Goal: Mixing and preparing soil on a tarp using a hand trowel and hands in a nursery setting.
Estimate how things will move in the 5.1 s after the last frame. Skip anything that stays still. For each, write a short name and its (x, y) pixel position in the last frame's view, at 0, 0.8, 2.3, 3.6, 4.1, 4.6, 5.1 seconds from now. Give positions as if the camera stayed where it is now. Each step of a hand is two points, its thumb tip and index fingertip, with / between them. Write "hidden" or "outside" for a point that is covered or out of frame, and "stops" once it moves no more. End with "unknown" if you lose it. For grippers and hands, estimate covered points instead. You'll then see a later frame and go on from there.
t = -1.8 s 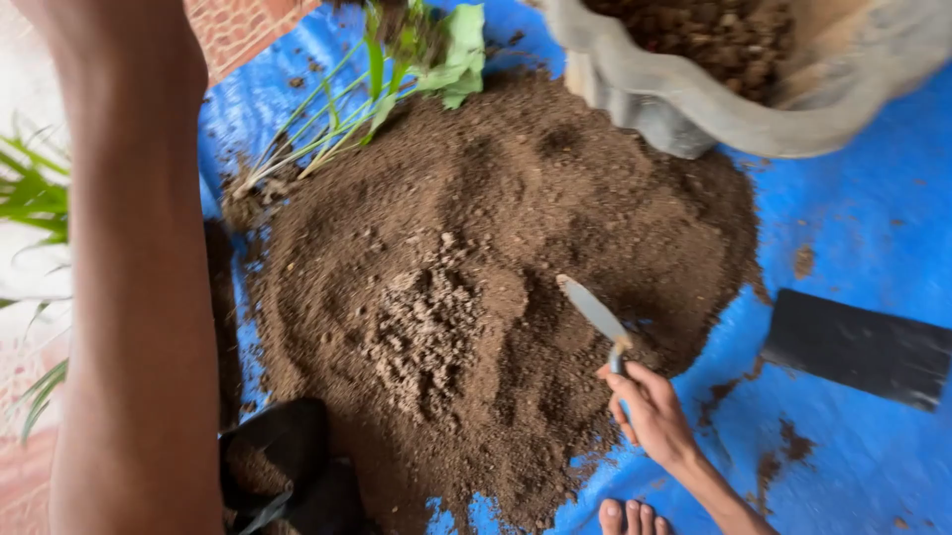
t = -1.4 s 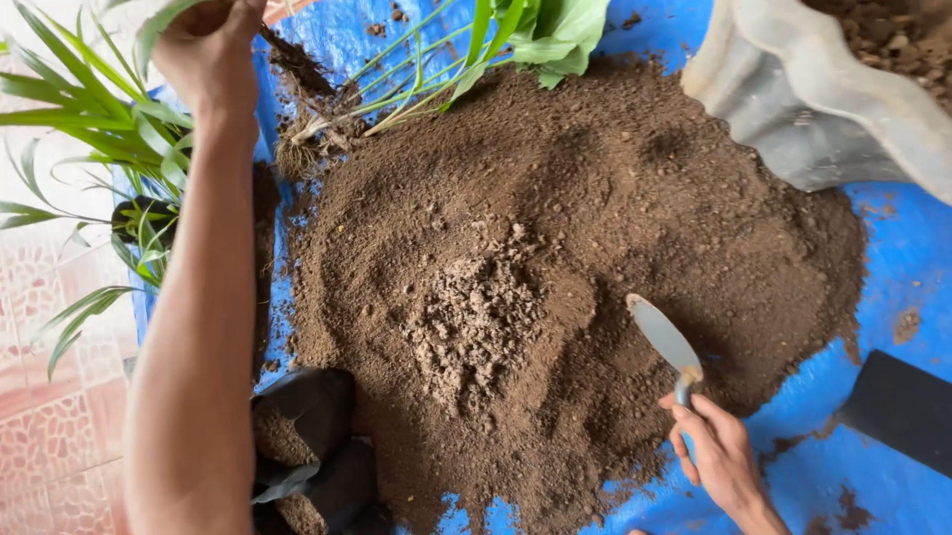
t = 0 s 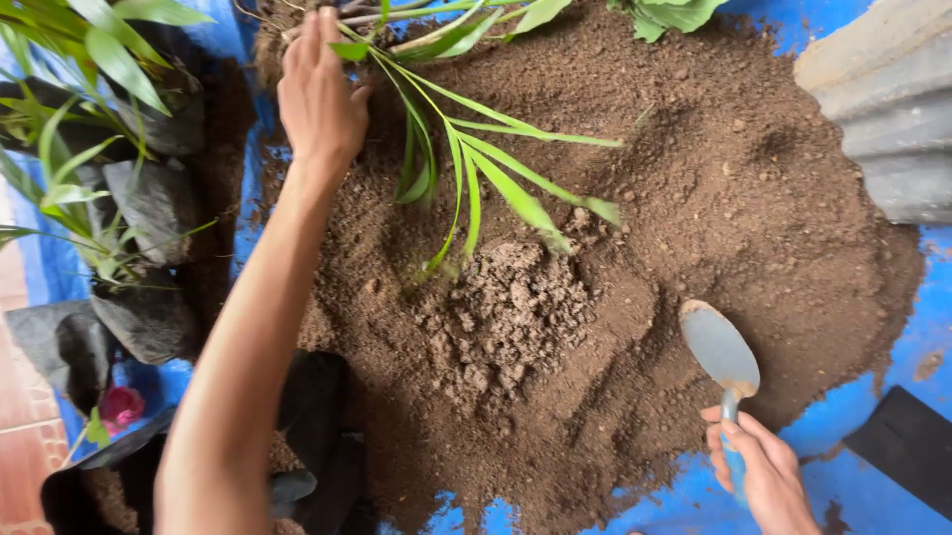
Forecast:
metal hand trowel with blue handle: (729, 372) (649, 338) (692, 323) (576, 283) (561, 264) (627, 328) (575, 319)
palm seedling with long narrow green leaves: (443, 131) (416, 178) (416, 178) (416, 178) (416, 178) (416, 178) (442, 121)
left hand: (366, 92)/(331, 16) outside outside outside outside outside (292, 185)/(278, 149)
right hand: (733, 419)/(705, 420) (665, 396)/(693, 401) (705, 361)/(710, 377) (596, 329)/(627, 331) (596, 300)/(618, 319) (653, 347)/(667, 378) (603, 332)/(611, 364)

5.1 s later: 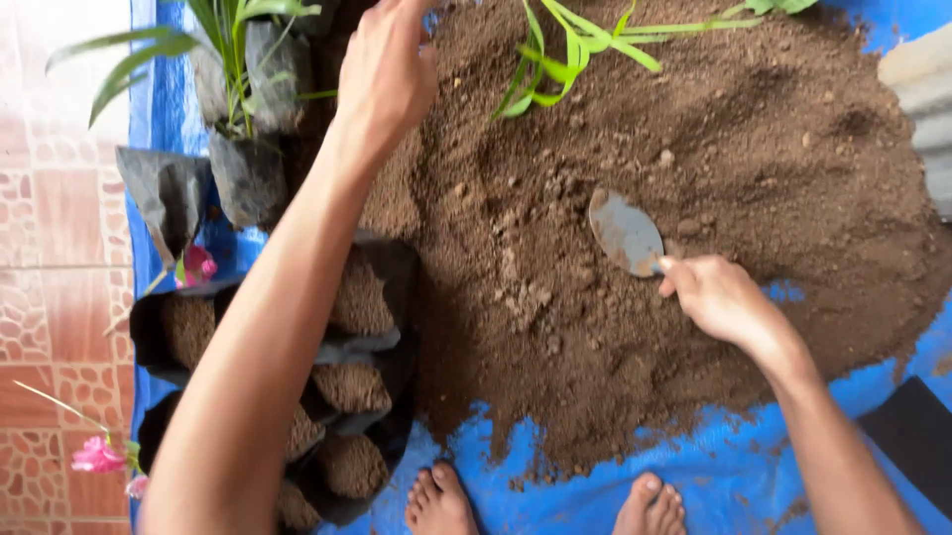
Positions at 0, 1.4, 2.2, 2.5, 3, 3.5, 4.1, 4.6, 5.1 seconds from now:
metal hand trowel with blue handle: (640, 250) (652, 249) (646, 416) (598, 328) (661, 236) (603, 256) (576, 253) (713, 291) (740, 376)
palm seedling with long narrow green leaves: (562, 39) (622, 5) hidden hidden hidden hidden hidden hidden hidden
left hand: (432, 57)/(430, 19) (565, 454)/(569, 455) (650, 513)/(672, 482) (513, 531)/(511, 509) outside/(460, 523) (464, 528)/(464, 515) (464, 529)/(463, 516) (459, 525)/(458, 510) (444, 524)/(444, 513)
right hand: (667, 260)/(663, 299) (675, 283)/(688, 256) (676, 449)/(676, 426) (612, 373)/(625, 360) (681, 269)/(686, 282) (630, 291)/(656, 297) (605, 294)/(612, 278) (741, 336)/(719, 318) (748, 395)/(733, 381)

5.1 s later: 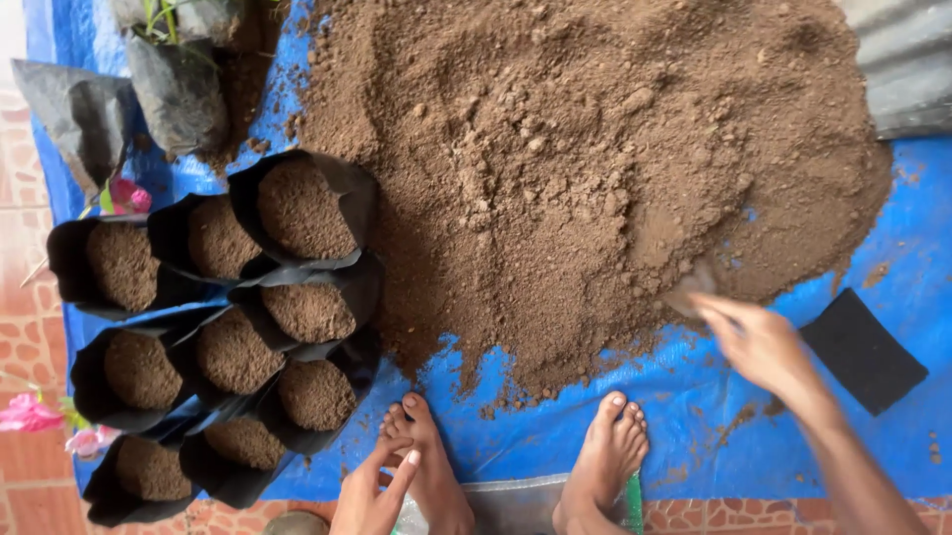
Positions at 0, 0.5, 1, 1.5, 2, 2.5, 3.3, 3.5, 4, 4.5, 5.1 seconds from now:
metal hand trowel with blue handle: (696, 294) (637, 99) (707, 262) (598, 214) (582, 222) (612, 223) (686, 144) (610, 225) (614, 212) (689, 201) (763, 291)
left hand: (418, 454)/(418, 447) (414, 463)/(416, 453) (408, 468)/(413, 458) (420, 458)/(422, 447) (434, 450)/(437, 443) (439, 451)/(442, 444) (442, 454)/(445, 447) (446, 449)/(446, 441) (441, 453)/(443, 445) (422, 456)/(426, 443) (417, 460)/(421, 451)
right hand: (704, 310)/(690, 300) (642, 159)/(643, 125) (722, 290)/(715, 284) (624, 230)/(633, 247) (622, 239)/(614, 251) (646, 244)/(625, 240) (695, 177)/(680, 170) (637, 247)/(622, 239) (634, 249)/(625, 222) (715, 216)/(703, 211) (767, 305)/(759, 292)

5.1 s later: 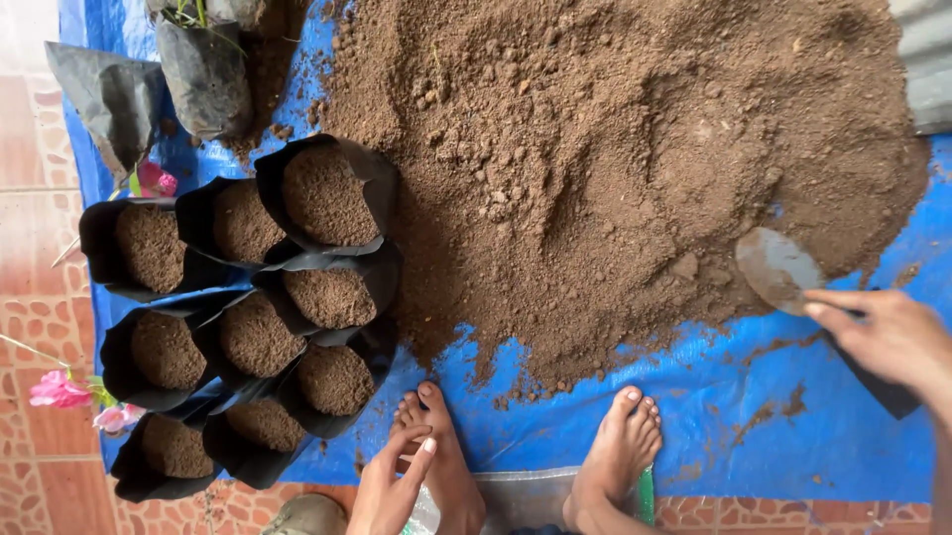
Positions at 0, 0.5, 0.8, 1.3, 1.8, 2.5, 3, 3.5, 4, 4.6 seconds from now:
metal hand trowel with blue handle: (790, 284) (628, 137) (514, 185) (652, 204) (633, 251) (570, 267) (621, 156) (560, 258) (610, 171) (609, 186)
left hand: (432, 439)/(436, 431) (438, 439)/(442, 431) (443, 432)/(447, 427) (437, 437)/(442, 430) (435, 430)/(438, 419) (451, 427)/(454, 419) (446, 432)/(450, 427) (455, 427)/(457, 417) stops
right hand: (794, 298)/(786, 285) (650, 195)/(646, 175) (555, 206)/(548, 199) (668, 244)/(659, 232) (660, 263)/(646, 255) (603, 291)/(591, 265) (624, 197)/(615, 177) (583, 293)/(570, 266) (617, 213)/(605, 197) (631, 223)/(619, 200)

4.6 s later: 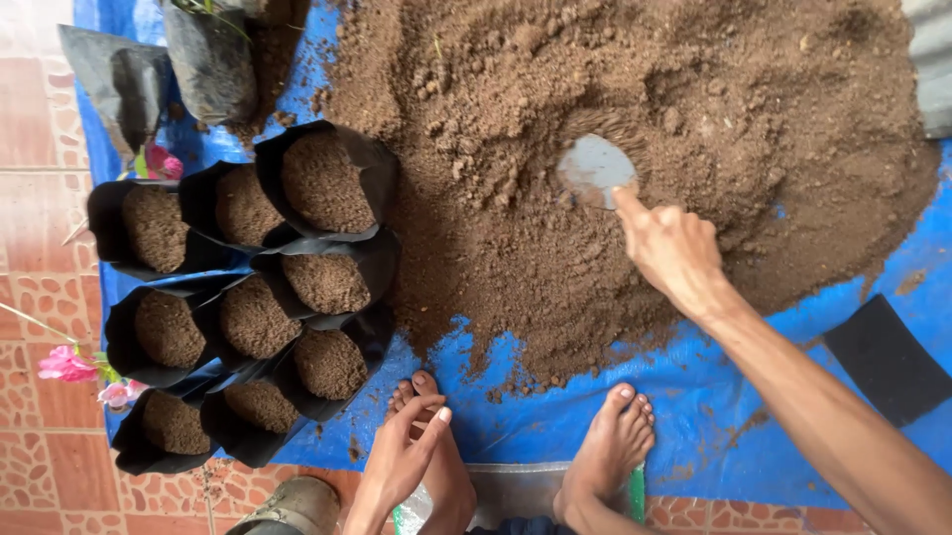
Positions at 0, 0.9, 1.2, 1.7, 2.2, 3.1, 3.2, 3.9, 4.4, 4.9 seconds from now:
metal hand trowel with blue handle: (607, 178) (596, 205) (524, 120) (568, 179) (553, 124) (654, 89) (648, 94) (610, 162) (590, 189) (565, 170)
left hand: (447, 408)/(450, 401) (436, 410)/(441, 402) (432, 407)/(437, 401) (432, 406)/(437, 399) (424, 412)/(431, 407) (434, 407)/(439, 402) (434, 405)/(438, 400) (444, 402)/(447, 396) (440, 402)/(443, 396) (432, 403)/(436, 397)
right hand: (627, 216)/(616, 193) (631, 222)/(610, 215) (552, 150)/(534, 151) (593, 215)/(584, 189) (579, 151)/(567, 149) (656, 127)/(643, 115) (649, 135)/(636, 123) (644, 211)/(624, 179) (602, 219)/(588, 203) (585, 208)/(575, 191)

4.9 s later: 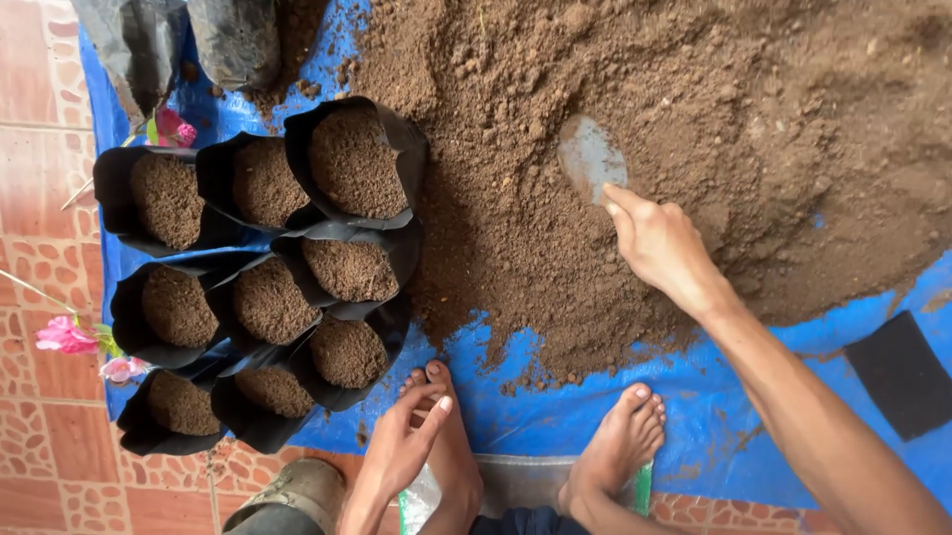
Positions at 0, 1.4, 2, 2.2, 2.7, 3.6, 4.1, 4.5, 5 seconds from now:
metal hand trowel with blue handle: (599, 172) (591, 121) (596, 155) (590, 67) (595, 145) (598, 100) (597, 98) (595, 39) (606, 174)
right hand: (619, 215)/(607, 195) (609, 167)/(595, 152) (617, 196)/(604, 176) (612, 121)/(599, 113) (627, 170)/(610, 164) (620, 132)/(602, 137) (609, 147)/(600, 124) (608, 77)/(597, 77) (619, 218)/(611, 190)

